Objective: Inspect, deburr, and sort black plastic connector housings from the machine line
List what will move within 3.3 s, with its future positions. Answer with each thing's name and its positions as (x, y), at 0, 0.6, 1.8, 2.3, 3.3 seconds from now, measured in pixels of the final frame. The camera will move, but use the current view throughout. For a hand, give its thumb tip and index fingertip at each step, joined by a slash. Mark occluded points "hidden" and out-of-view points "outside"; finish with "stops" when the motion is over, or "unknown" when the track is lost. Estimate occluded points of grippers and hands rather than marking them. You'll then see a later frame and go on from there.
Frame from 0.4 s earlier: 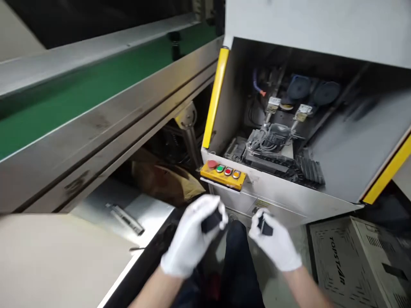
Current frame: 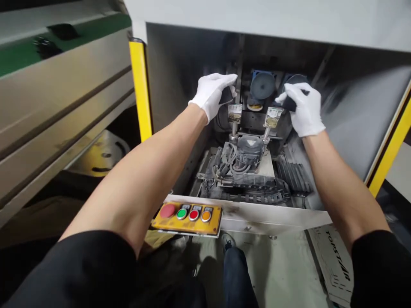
black plastic connector housing: (227, 94) (238, 102) (236, 100) (235, 103) (238, 105)
black plastic connector housing: (290, 101) (272, 107) stops
left hand: (244, 72)/(231, 84) (256, 91)/(246, 100) (242, 86)/(244, 100) (245, 96)/(243, 101) (249, 95)/(244, 97)
right hand: (281, 82)/(287, 93) (266, 92)/(272, 98) (271, 90)/(269, 100) (270, 90)/(268, 101) (271, 90)/(266, 102)

